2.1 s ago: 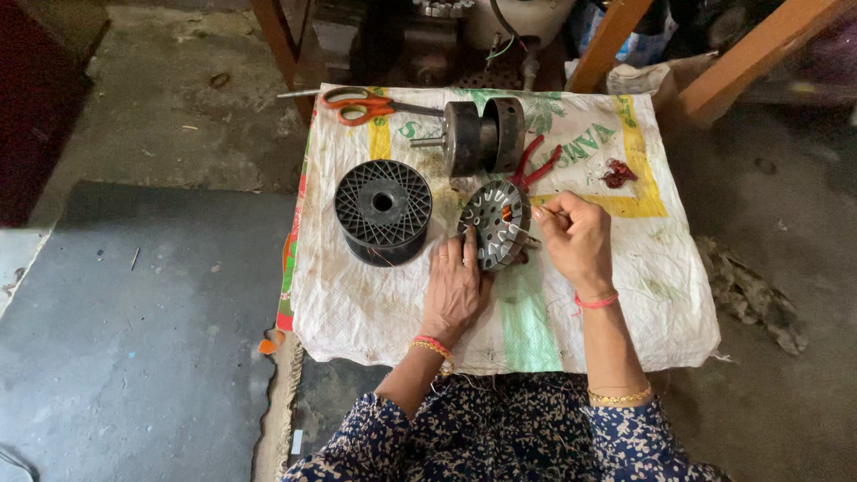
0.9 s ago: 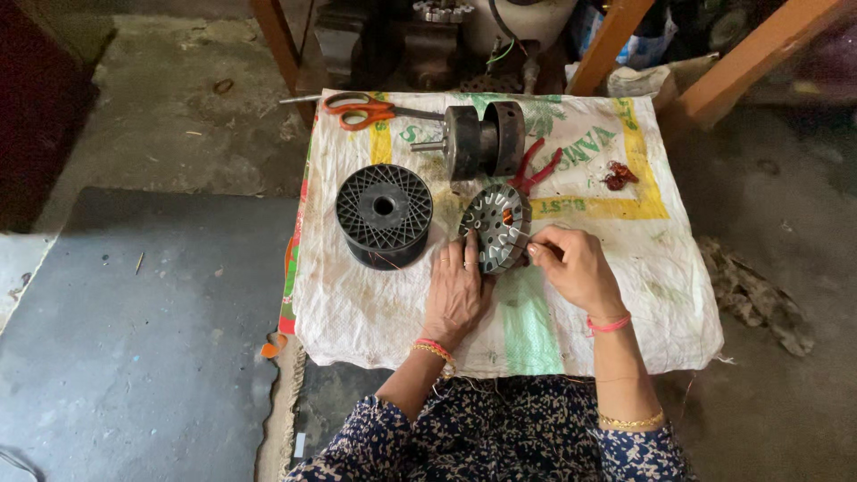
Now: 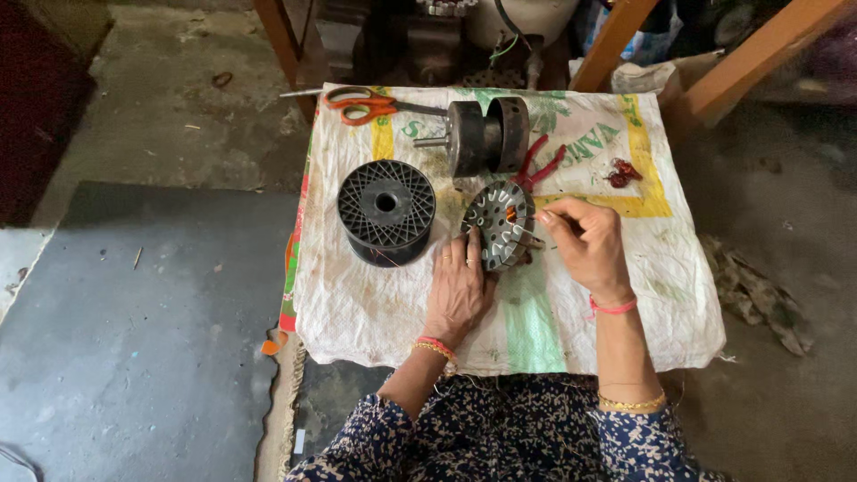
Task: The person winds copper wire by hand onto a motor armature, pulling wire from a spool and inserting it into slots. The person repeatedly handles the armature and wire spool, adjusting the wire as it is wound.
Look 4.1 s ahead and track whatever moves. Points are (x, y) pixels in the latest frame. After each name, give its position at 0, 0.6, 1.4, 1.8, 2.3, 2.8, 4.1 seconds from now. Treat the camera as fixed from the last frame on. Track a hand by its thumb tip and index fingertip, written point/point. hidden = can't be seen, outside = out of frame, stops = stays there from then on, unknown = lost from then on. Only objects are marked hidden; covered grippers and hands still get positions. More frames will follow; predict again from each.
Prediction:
thin copper wire strand: (538, 214) (533, 295) (519, 241) (527, 249) (577, 196) (560, 270) (532, 257)
right hand: (543, 212)/(541, 216) (547, 304)/(547, 307) (526, 241)/(532, 237) (530, 252)/(535, 258) (581, 193)/(588, 204) (558, 275)/(562, 274) (538, 259)/(536, 268)

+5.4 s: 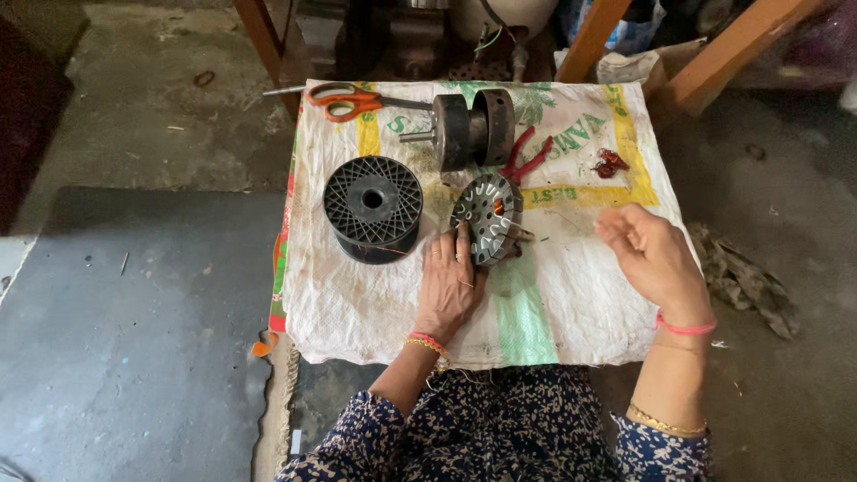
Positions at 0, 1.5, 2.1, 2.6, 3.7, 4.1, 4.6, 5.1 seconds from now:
thin copper wire strand: (596, 224) (530, 244) (580, 202) (556, 250) (627, 247) (649, 298) (675, 360) (561, 337)
left hand: (485, 269)/(460, 219) (489, 268)/(461, 221) (488, 269)/(463, 220) (489, 269)/(462, 219) (488, 271)/(465, 221) (488, 268)/(462, 222) (464, 349)/(450, 298) (433, 232)/(383, 139)
right hand: (600, 227)/(605, 218) (534, 247)/(544, 252) (585, 202)/(591, 215) (557, 255)/(564, 260) (633, 244)/(636, 244) (612, 269)/(617, 221) (682, 366)/(688, 362) (410, 285)/(414, 239)

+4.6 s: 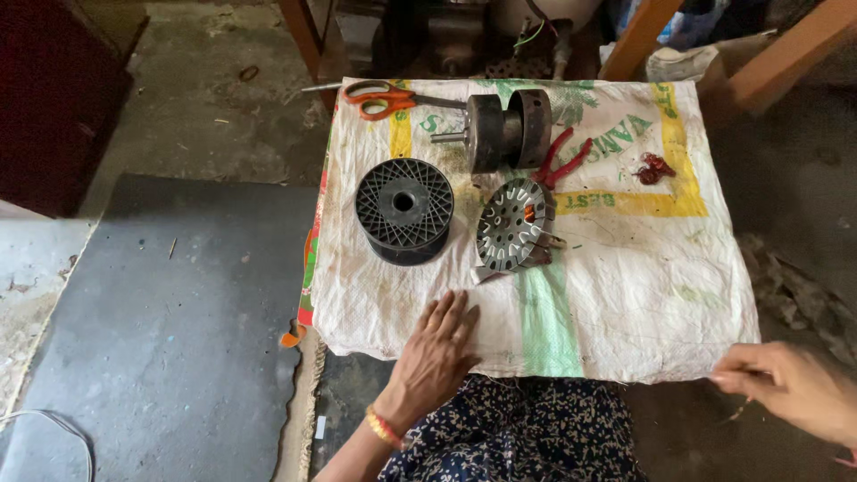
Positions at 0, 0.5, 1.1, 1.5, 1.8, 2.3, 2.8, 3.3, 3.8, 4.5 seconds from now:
black spool of copper wire: (404, 210) (404, 210) (392, 182) (385, 212) (403, 214) (480, 288) (470, 264) (466, 300) (437, 235) (534, 360)
thin copper wire strand: (712, 376) (589, 345) (424, 304) (587, 250) (595, 293) (568, 334) (481, 342) (497, 336) (514, 328) (546, 252)
left hand: (486, 353)/(474, 300) (459, 233)/(412, 136) (349, 174)/(348, 158) (288, 212)/(343, 178) (313, 233)/(374, 182) (476, 345)/(450, 222) (478, 315)/(381, 201) (441, 370)/(433, 211) (483, 291)/(350, 225) (484, 400)/(521, 267)
right hand: (720, 383)/(727, 380) (434, 286)/(439, 239) (437, 310)/(428, 301) (587, 263)/(585, 254) (601, 304)/(600, 292) (578, 335)/(578, 332) (486, 346)/(487, 354) (500, 344)/(498, 332) (520, 333)/(521, 326) (554, 258)/(556, 247)

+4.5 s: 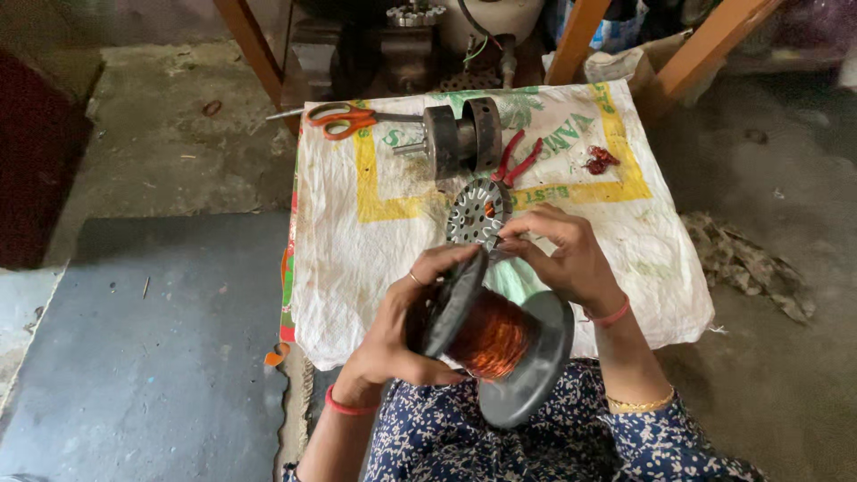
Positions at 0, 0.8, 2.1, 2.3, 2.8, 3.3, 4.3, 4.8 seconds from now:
black spool of copper wire: (493, 336) (492, 361) (413, 252) (437, 267) (479, 331) (502, 331) (469, 260) (524, 333)
thin copper wire strand: (498, 241) hidden hidden hidden (577, 241) (544, 242) (504, 332) (546, 249)
left hand: (449, 376)/(471, 254) (412, 364)/(492, 269) (337, 267)/(371, 233) (351, 274)/(395, 238) (430, 350)/(461, 255) (457, 338)/(485, 252) (448, 279)/(388, 225) (497, 393)/(486, 249)
right hand: (506, 246)/(506, 236) (531, 139)/(513, 153) (649, 229)/(667, 185) (607, 224)/(624, 187) (643, 249)/(619, 222) (556, 239)/(553, 239) (519, 339)/(513, 338) (555, 252)/(554, 251)

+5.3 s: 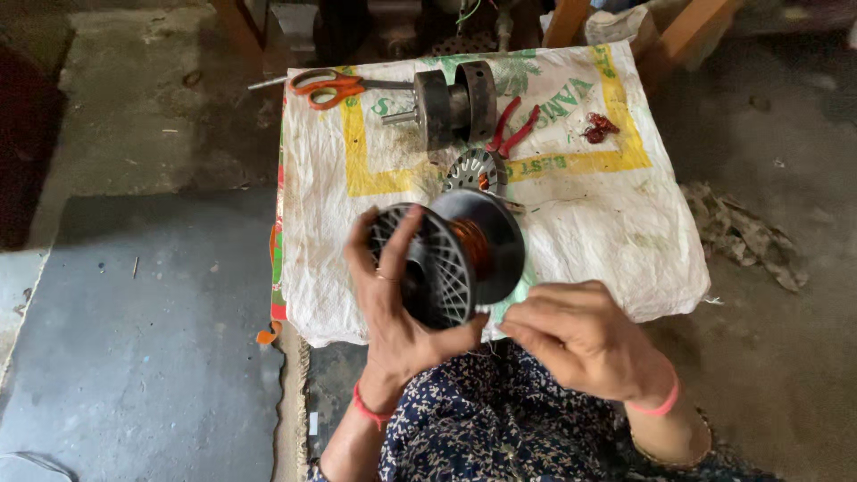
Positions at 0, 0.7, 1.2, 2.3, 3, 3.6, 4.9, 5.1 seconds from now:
black spool of copper wire: (447, 258) (470, 285) (368, 236) (365, 213) (347, 214) stops
thin copper wire strand: (499, 324) (522, 317) (494, 298) (514, 291) (473, 295) (465, 290) (469, 276) (468, 275)
left hand: (485, 312)/(419, 204) (483, 351)/(446, 223) (268, 281)/(317, 212) (397, 231)/(274, 224) (445, 194)/(427, 189) (436, 161)/(435, 162) (481, 134)/(472, 137) (491, 137)/(485, 138)
right hand: (515, 333)/(511, 332) (537, 325)/(540, 318) (504, 302)/(501, 302) (518, 298)/(517, 294) (478, 301)/(482, 296) (476, 292)/(477, 289) (474, 277)/(483, 273) (474, 276)/(480, 270)

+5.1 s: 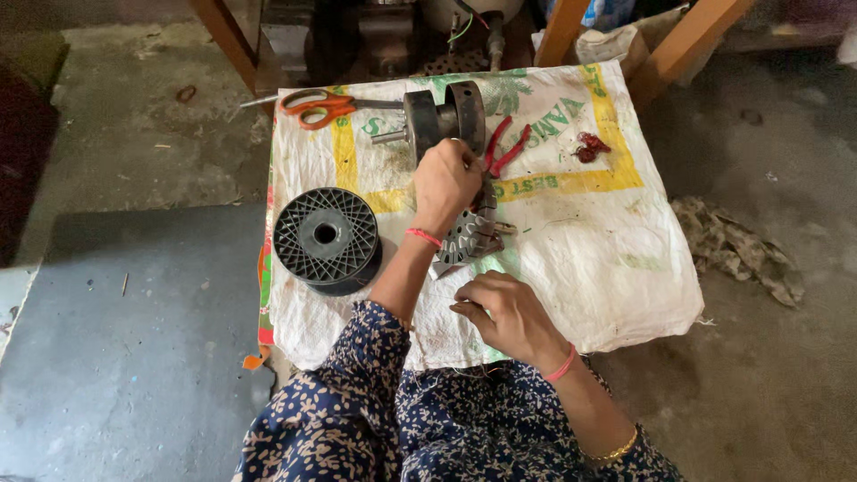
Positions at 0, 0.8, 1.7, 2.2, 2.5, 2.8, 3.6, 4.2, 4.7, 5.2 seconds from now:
thin copper wire strand: (451, 303) (480, 309) (451, 307) (439, 298) (448, 308) (475, 294) (533, 257) (547, 255) (457, 297) (504, 284)
left hand: (473, 162)/(468, 162) (527, 232)/(528, 206) (436, 304)/(445, 310) (423, 298)/(435, 302) (434, 304)/(445, 307) (469, 296)/(466, 282) (401, 276)/(405, 298) (417, 292)/(421, 306) (443, 287)/(450, 295) (448, 292)/(453, 302)
right hand: (456, 306)/(462, 300) (488, 312)/(490, 307) (563, 250)/(579, 229) (496, 305)/(520, 263) (479, 288)/(499, 248) (481, 301)/(482, 298) (671, 218)/(666, 237) (687, 190)/(688, 218) (472, 364)/(485, 324) (570, 254)/(557, 270)

